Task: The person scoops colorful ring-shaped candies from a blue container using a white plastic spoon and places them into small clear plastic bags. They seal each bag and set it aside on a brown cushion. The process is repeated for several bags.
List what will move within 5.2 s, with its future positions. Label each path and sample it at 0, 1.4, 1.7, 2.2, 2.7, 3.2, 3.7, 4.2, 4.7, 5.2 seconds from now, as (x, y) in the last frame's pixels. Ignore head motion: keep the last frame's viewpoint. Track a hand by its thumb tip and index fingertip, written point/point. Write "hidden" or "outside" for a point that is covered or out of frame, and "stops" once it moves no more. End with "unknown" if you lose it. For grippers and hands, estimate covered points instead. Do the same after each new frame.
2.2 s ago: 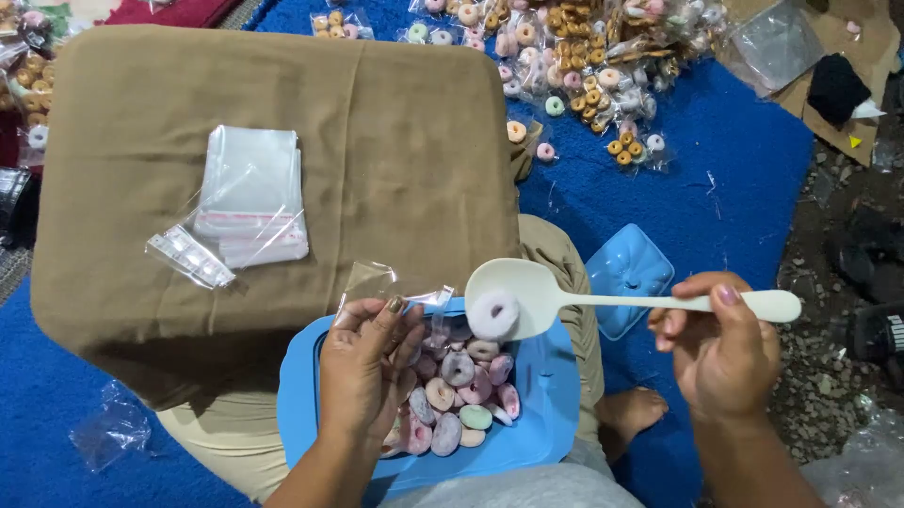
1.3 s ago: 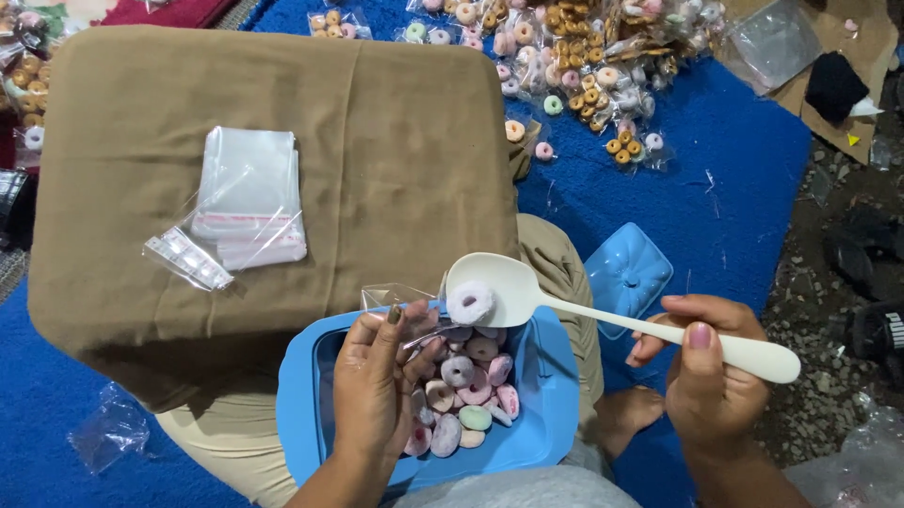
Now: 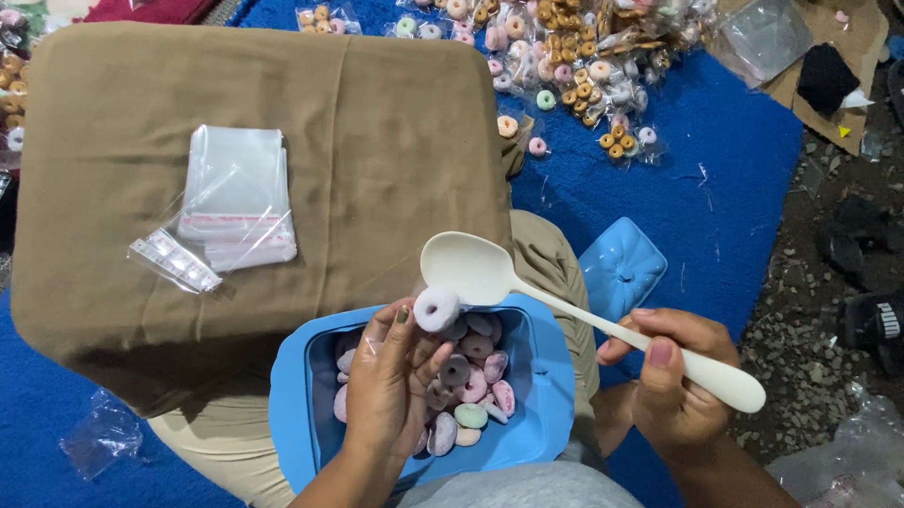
white plastic spoon: (558, 303) (564, 368) (569, 361) (550, 361) (527, 343) (552, 338) (579, 305) (564, 324) (569, 321) (579, 322)
pale lavender ring candy: (436, 308) (484, 392) (484, 392) (491, 393) (492, 407) (487, 396) (473, 315) (455, 308) (449, 301) (451, 298)
small clear plastic bag: (407, 325) (410, 307) (413, 307) (416, 309) (403, 311) (405, 317) (411, 323) (409, 331) (403, 323) (403, 315)
right hand: (654, 341)/(641, 317) (614, 414)/(593, 395) (633, 390)/(603, 382) (588, 375)/(571, 385) (583, 289)/(567, 311) (632, 289)/(607, 310) (699, 302)/(664, 313) (673, 379)/(639, 368) (672, 375)/(643, 361) (682, 379)/(651, 367)

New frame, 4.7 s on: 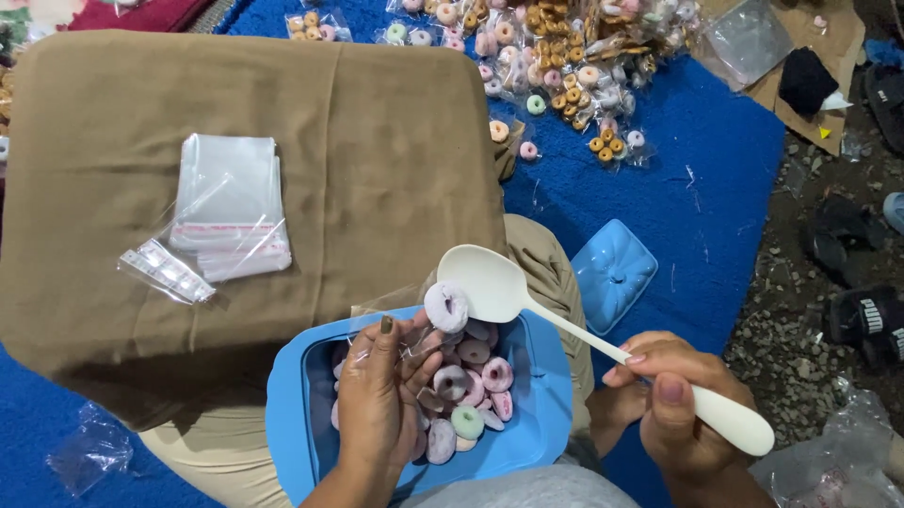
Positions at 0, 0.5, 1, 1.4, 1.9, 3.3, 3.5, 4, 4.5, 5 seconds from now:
white plastic spoon: (568, 326) (577, 327) (567, 337) (566, 334) (581, 332) (488, 414) stops
pale lavender ring candy: (446, 306) (448, 303) (445, 309) (443, 312) (432, 304) (405, 287) (423, 295) (472, 313) (461, 315) (458, 321)
small clear plastic bag: (400, 329) (400, 321) (402, 323) (403, 323) (417, 310) (410, 274) (430, 275) (473, 301) (461, 301) (455, 307)
left hand: (386, 321)/(404, 327) (383, 319)/(402, 325) (392, 319)/(405, 305) (395, 319)/(410, 316) (397, 317)/(413, 299) (395, 301)/(397, 262) (415, 317)/(410, 270) (454, 325)/(451, 299) (426, 316)/(435, 295) (456, 328)/(443, 286)
right hand: (669, 377)/(640, 364) (678, 381)/(647, 369) (668, 399)/(634, 378) (665, 395)/(632, 376) (697, 405)/(657, 385) (454, 321)/(453, 288) (467, 299)/(465, 288) (507, 301)/(510, 294) (487, 297)/(490, 291) (479, 314)/(486, 299)

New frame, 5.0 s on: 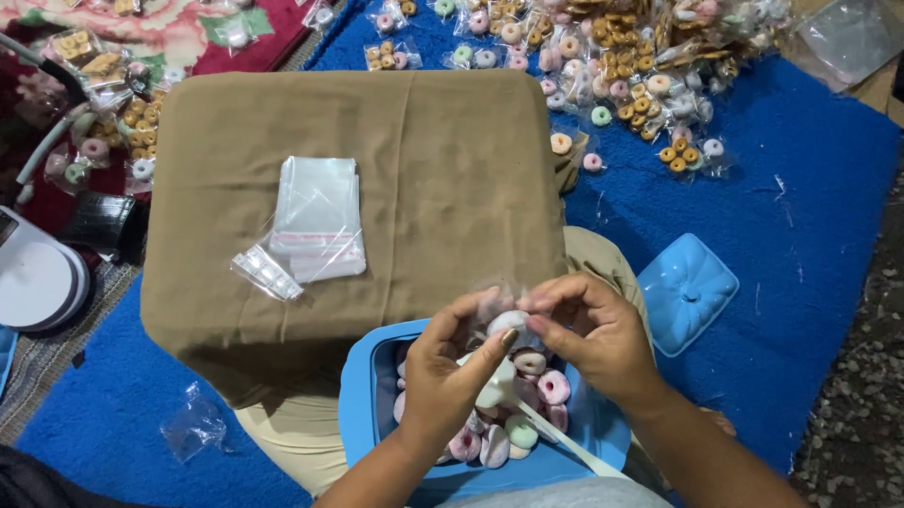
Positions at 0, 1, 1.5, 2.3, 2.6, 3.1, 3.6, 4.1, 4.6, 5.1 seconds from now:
pale lavender ring candy: (511, 330) (515, 352) (517, 367) (508, 357) (507, 357) (511, 356) (519, 365) (523, 364) (535, 400) (543, 406)
small clear plastic bag: (508, 316) (517, 333) (515, 356) (511, 343) (510, 343) (514, 342) (519, 345) (521, 346) (526, 388) (529, 389)
left hand: (509, 336)/(497, 296) (495, 335)/(489, 297) (506, 349)/(504, 310) (477, 341)/(470, 300) (477, 340)/(470, 300) (484, 343)/(478, 302) (484, 347)/(483, 310) (483, 345)/(488, 309) (483, 363)/(501, 351) (466, 366)/(496, 338)
right hand: (531, 324)/(539, 310) (534, 332)/(533, 314) (508, 321)/(506, 305) (699, 249)/(704, 249) (678, 335)/(675, 344) (590, 323)/(585, 300) (552, 336)/(553, 325) (558, 332)/(546, 279) (576, 361)/(551, 362) (585, 364)/(555, 359)

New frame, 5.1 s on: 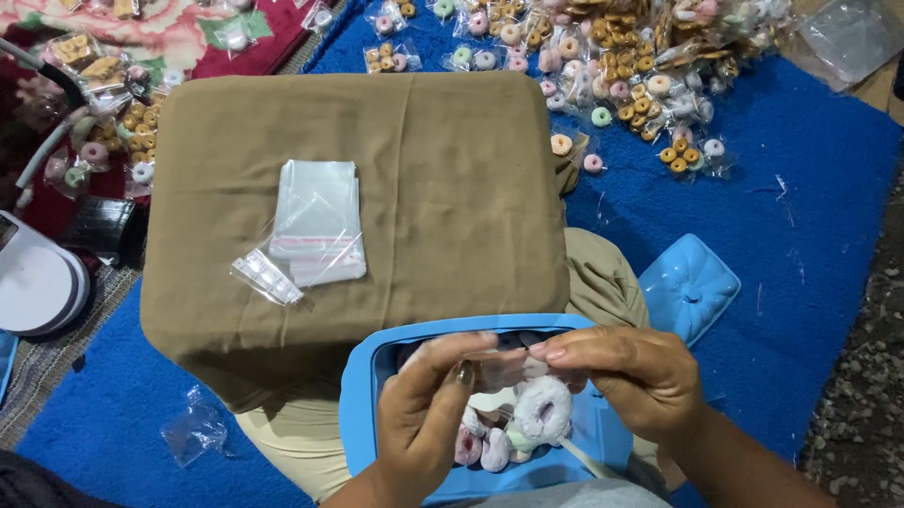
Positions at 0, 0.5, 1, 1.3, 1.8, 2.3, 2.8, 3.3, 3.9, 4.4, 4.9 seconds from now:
pale lavender ring candy: (542, 408) (527, 381) (527, 389) (564, 327) hidden hidden hidden hidden hidden hidden hidden
small clear plastic bag: (528, 391) (527, 372) (520, 381) (554, 320) hidden hidden hidden hidden hidden hidden hidden
small clear plastic bag: (299, 264) (299, 264) (299, 264) (299, 264) (299, 264) (305, 229) (400, 264) (528, 301) (666, 263) (658, 289) (669, 299)
left hand: (464, 368)/(494, 340) (493, 373)/(474, 327) (489, 372)/(474, 318) (402, 318)/(383, 277) (291, 262)/(262, 240) (274, 236)/(267, 236) (381, 294)/(382, 269) (313, 228)/(250, 186) (309, 216)/(281, 211) (308, 221)/(286, 205) (306, 220)/(288, 204)
right hand: (584, 365)/(554, 360) (608, 353)/(564, 305) (560, 353)/(541, 349) (573, 283)/(562, 287) (615, 213)/(621, 177) (617, 255)/(612, 233) (573, 297)/(558, 273) (560, 316)/(552, 302) (676, 259)/(678, 259) (669, 287)/(670, 287) (685, 290)/(687, 289)

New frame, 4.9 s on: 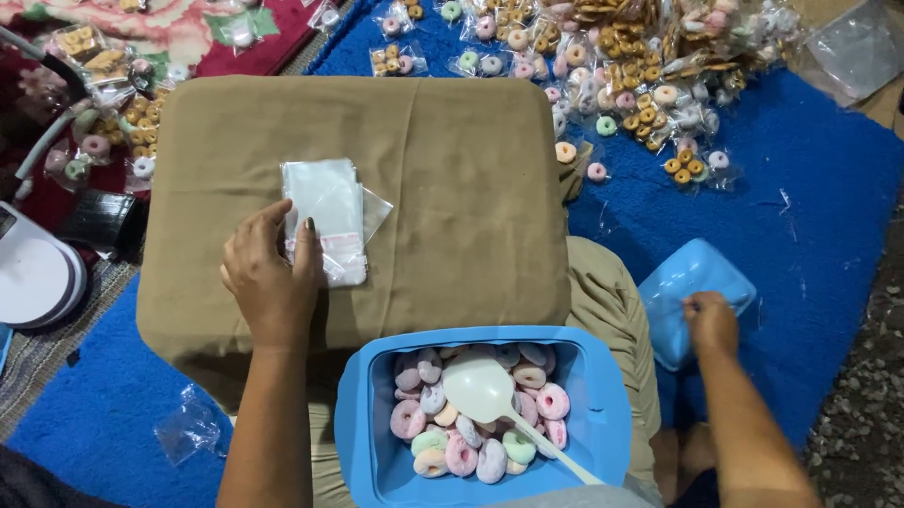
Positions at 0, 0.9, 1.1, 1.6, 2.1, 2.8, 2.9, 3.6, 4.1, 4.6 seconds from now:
white plastic spoon: (527, 429) (527, 429) (527, 429) (527, 429) (527, 429) (527, 429) (527, 429) (522, 429) (584, 380) (469, 433)
small clear plastic bag: (670, 310) (391, 213) (407, 293) (462, 331) (390, 315) (410, 316) (443, 359) (409, 351) (379, 334) (372, 340)
blue plastic lid: (695, 299) (412, 176) (418, 176) (418, 176) (417, 175) (391, 159) stops
left hand: (308, 225)/(290, 209) (281, 237)/(282, 218) (340, 287)/(327, 247) (447, 347)/(445, 350) (383, 317)/(379, 311) (405, 341)/(407, 331) (446, 356)/(447, 351) (396, 324)/(397, 314) (377, 323)/(370, 315) (363, 323)/(360, 315)
right hand: (686, 302)/(688, 301) (411, 177)/(401, 170) (466, 271)/(445, 263) (519, 316)/(500, 293) (415, 175)/(403, 145) (462, 306)/(437, 270) (491, 400)/(464, 331) (559, 457)/(527, 464) (639, 408)/(597, 391) (501, 448)/(471, 445)

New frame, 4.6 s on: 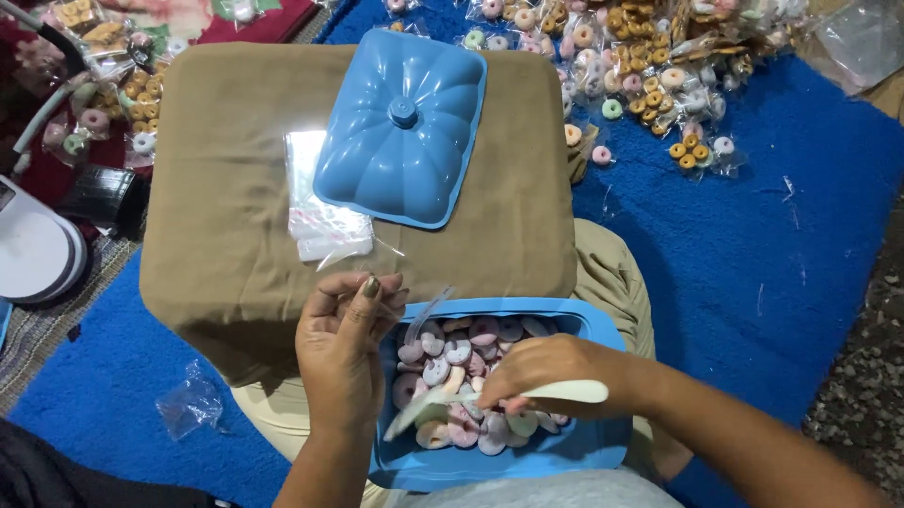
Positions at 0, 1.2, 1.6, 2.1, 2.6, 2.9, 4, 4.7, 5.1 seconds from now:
white plastic spoon: (477, 398) (493, 382) (479, 359) (550, 320) (515, 328) (525, 311) (551, 388) (519, 317) (545, 328)
small clear plastic bag: (388, 286) (380, 286) (357, 290) (393, 294) (390, 290) (338, 333) (352, 338) (343, 316) (359, 313)
left hand: (372, 289)/(368, 281) (364, 289)/(360, 281) (338, 290)/(331, 282) (384, 299)/(380, 293) (382, 295)/(378, 291) (318, 322)/(314, 322) (336, 326)/(333, 324) (334, 321)/(332, 318) (343, 321)/(340, 325)
right hand: (510, 410)/(480, 408) (522, 414)/(495, 397) (512, 373)/(475, 369) (596, 318)/(562, 321) (546, 330)/(518, 331) (565, 296)/(533, 303) (580, 434)/(557, 405) (551, 307)/(523, 311) (586, 307)/(557, 316)

